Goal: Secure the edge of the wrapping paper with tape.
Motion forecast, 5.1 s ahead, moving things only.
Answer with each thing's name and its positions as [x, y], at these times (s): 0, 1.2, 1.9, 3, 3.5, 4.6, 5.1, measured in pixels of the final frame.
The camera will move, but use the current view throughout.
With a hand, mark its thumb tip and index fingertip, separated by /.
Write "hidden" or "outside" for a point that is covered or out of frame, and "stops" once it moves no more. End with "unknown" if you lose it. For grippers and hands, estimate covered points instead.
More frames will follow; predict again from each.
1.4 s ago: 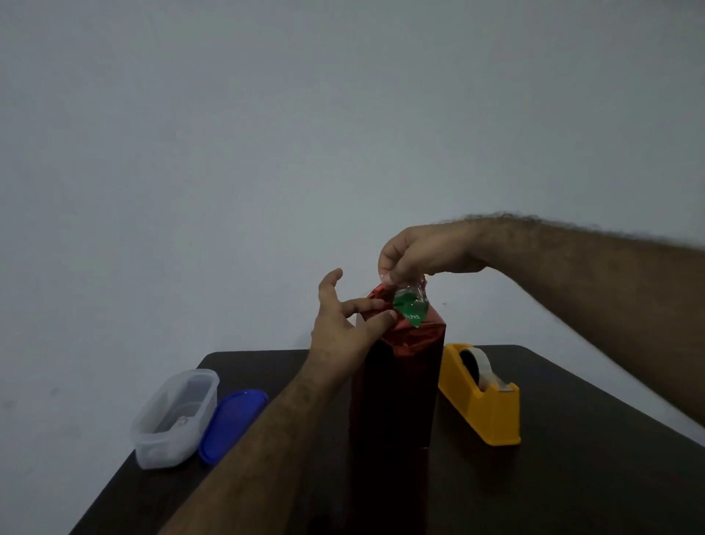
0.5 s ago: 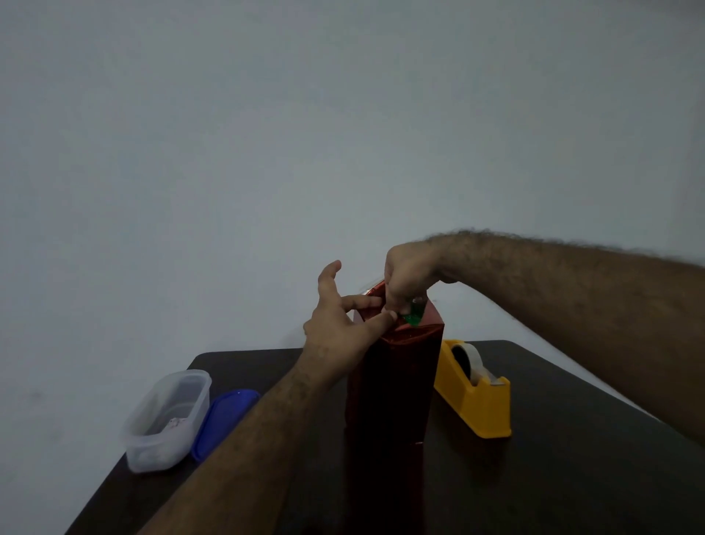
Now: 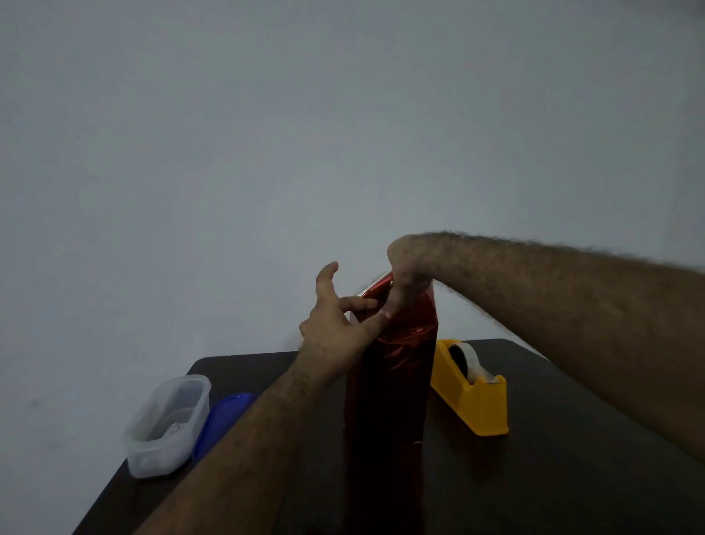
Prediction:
box wrapped in red foil: [390, 364] [392, 360] [387, 359] [379, 343] [375, 352] [381, 348] [378, 354]
yellow tape dispenser: [470, 387] [470, 387] [476, 387] [487, 391] [486, 390] [496, 387] [496, 387]
left hand: [392, 313]/[336, 261] [363, 292]/[324, 262] [365, 283]/[330, 248] [469, 364]/[455, 367] [458, 330]/[436, 331] [395, 384]/[369, 364] [372, 387]/[348, 359]
right hand: [398, 306]/[405, 277] [451, 254]/[460, 262] [472, 388]/[504, 360] [486, 426]/[486, 393] [483, 421]/[485, 387] [381, 366]/[402, 333] [400, 375]/[404, 343]

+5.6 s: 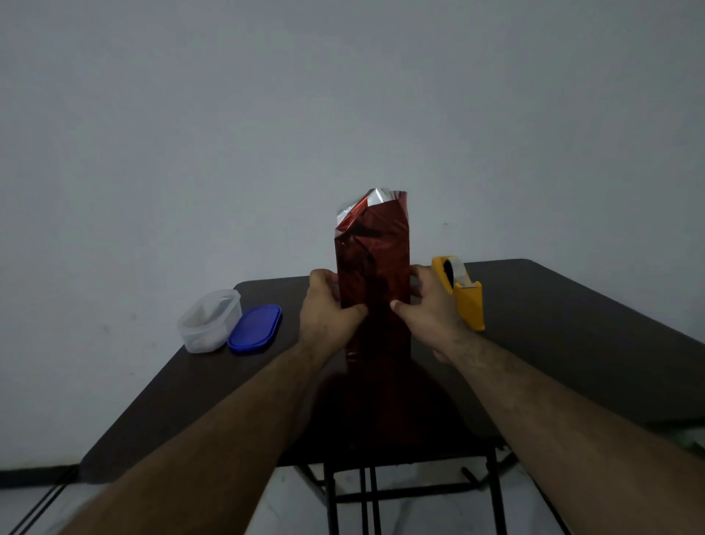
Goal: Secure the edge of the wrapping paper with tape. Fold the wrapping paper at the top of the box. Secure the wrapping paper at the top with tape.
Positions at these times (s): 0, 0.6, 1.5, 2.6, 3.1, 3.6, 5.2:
box wrapped in red foil: [374, 281] [373, 275] [371, 273] [369, 274] [368, 273] [368, 271] [376, 261]
left hand: [366, 308]/[342, 283] [361, 297]/[330, 276] [361, 327]/[339, 291] [372, 296]/[322, 248] [370, 295]/[322, 251] [360, 249]/[328, 239] unknown
right hand: [391, 301]/[402, 266] [400, 313]/[411, 275] [395, 326]/[404, 302] [389, 327]/[404, 300] [387, 322]/[406, 297] [411, 286]/[436, 266] [452, 317]/[471, 293]

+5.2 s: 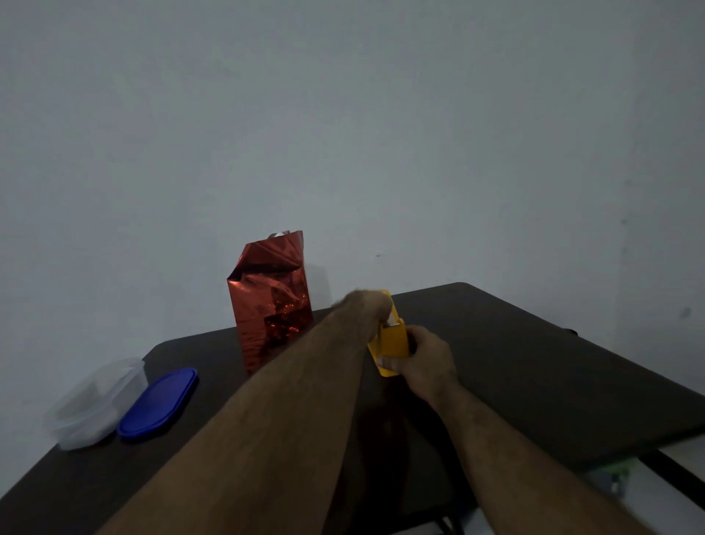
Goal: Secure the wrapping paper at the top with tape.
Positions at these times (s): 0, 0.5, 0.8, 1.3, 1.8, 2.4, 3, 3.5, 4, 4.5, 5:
box wrapped in red foil: [273, 304] [273, 304] [273, 304] [273, 304] [273, 304] [273, 304] [273, 304] [273, 304] [273, 304] [273, 304] [265, 326]
yellow tape dispenser: [390, 340] [391, 341] [391, 341] [393, 341] [395, 339] [388, 336] [364, 314] stops
piece of clear tape: hidden hidden hidden hidden hidden hidden [345, 290] [294, 263] [250, 260] [185, 239] [207, 242]
right hand: [377, 361]/[397, 330] [377, 360]/[398, 333] [377, 362]/[397, 335] [386, 373]/[399, 335] [388, 370]/[399, 334] [401, 354]/[408, 324] [351, 285]/[348, 282] [307, 255]/[305, 255] [264, 259]/[267, 262] [326, 244]/[326, 238] [284, 263]/[285, 264]

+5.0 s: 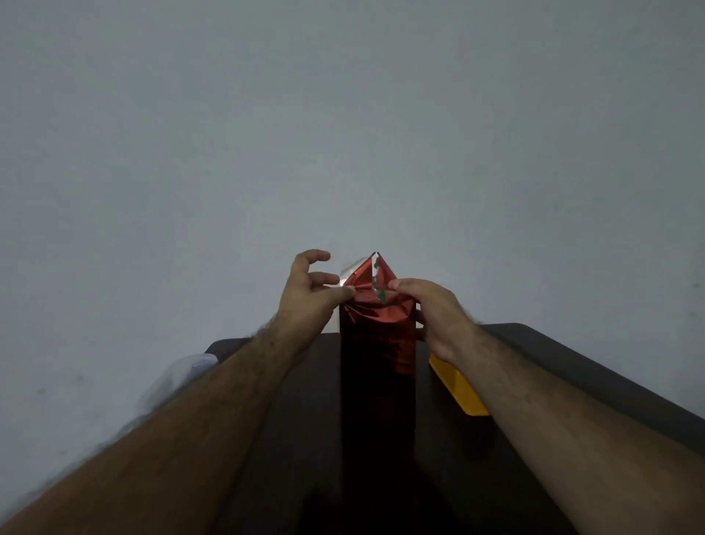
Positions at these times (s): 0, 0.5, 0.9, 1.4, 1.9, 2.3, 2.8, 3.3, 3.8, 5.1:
box wrapped in red foil: [378, 347] [379, 348] [382, 348] [382, 351] [385, 353] [384, 353] [381, 351] [379, 351] [381, 354] [392, 364]
piece of clear tape: [342, 257] [354, 262] [382, 279] [380, 295] [381, 300] [382, 300] [380, 298] [376, 292] hidden hidden
left hand: [349, 290]/[329, 257] [352, 268]/[349, 256] [375, 279]/[374, 283] [380, 290]/[369, 284] [374, 296]/[372, 290] [371, 295]/[360, 281] [385, 290]/[349, 290] [348, 283]/[349, 278] [358, 299]/[358, 298] [356, 305]/[366, 293]
right hand: [393, 285]/[389, 286] [382, 293]/[380, 285] [384, 295]/[381, 286] [386, 296]/[383, 287] [385, 298]/[383, 288] [384, 297]/[383, 289] [385, 297]/[383, 288] [397, 277]/[387, 278] [387, 312]/[401, 278] [377, 330]/[412, 285]

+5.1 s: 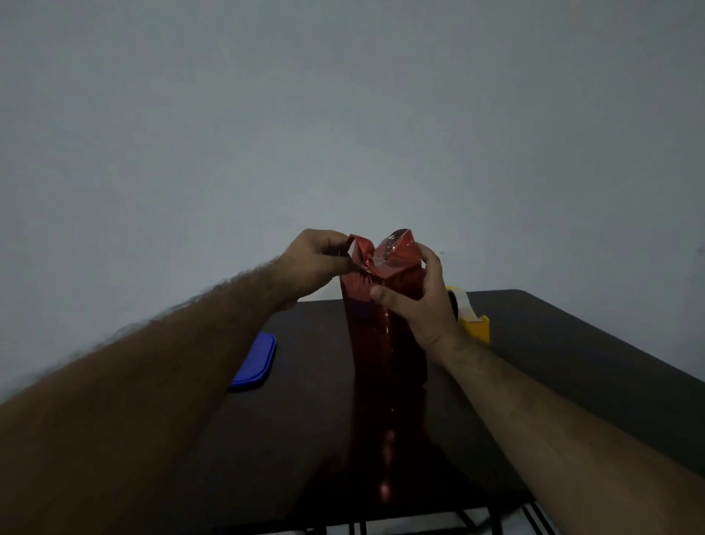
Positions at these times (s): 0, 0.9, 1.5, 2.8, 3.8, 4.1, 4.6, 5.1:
box wrapped in red foil: [386, 318] [381, 322] [375, 307] [378, 309] [381, 310] stops
left hand: [355, 267]/[363, 255] [366, 243]/[372, 247] [363, 237]/[365, 239] [367, 239]/[367, 240] [367, 235]/[371, 224] [369, 233]/[372, 221] [366, 236]/[365, 217] [372, 243]/[361, 240]
right hand: [373, 288]/[407, 249] [388, 248]/[382, 240] [395, 157]/[393, 158] [379, 240]/[390, 234] [385, 245]/[391, 212] [387, 239]/[382, 221] [379, 236]/[381, 239] [383, 243]/[383, 244]

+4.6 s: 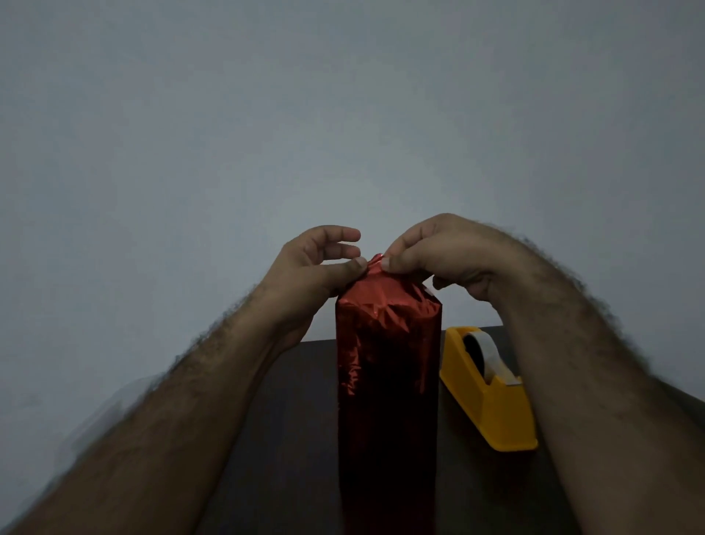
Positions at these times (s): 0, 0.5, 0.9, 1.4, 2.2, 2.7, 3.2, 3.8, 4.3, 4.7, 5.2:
yellow tape dispenser: [488, 390] [488, 390] [488, 390] [488, 390] [488, 390] [488, 390] [488, 390] [488, 390] [488, 390] [476, 401] [477, 416]
left hand: [362, 266]/[359, 240] [371, 277]/[355, 271] [358, 288]/[349, 264] [375, 283]/[382, 288] [380, 312]/[384, 296] [372, 303]/[380, 284] [377, 290]/[381, 293] [376, 289]/[378, 296] [372, 281]/[368, 300] [368, 284]/[375, 295] [369, 285]/[381, 292]
right hand: [381, 266]/[382, 270] [385, 276]/[385, 277] [381, 294]/[384, 277] [394, 295]/[390, 265] [405, 325]/[398, 294] [414, 312]/[406, 294] [419, 312]/[402, 293] [497, 341]/[512, 351] [510, 380]/[513, 374] [510, 362]/[506, 359] [507, 383]/[510, 373]

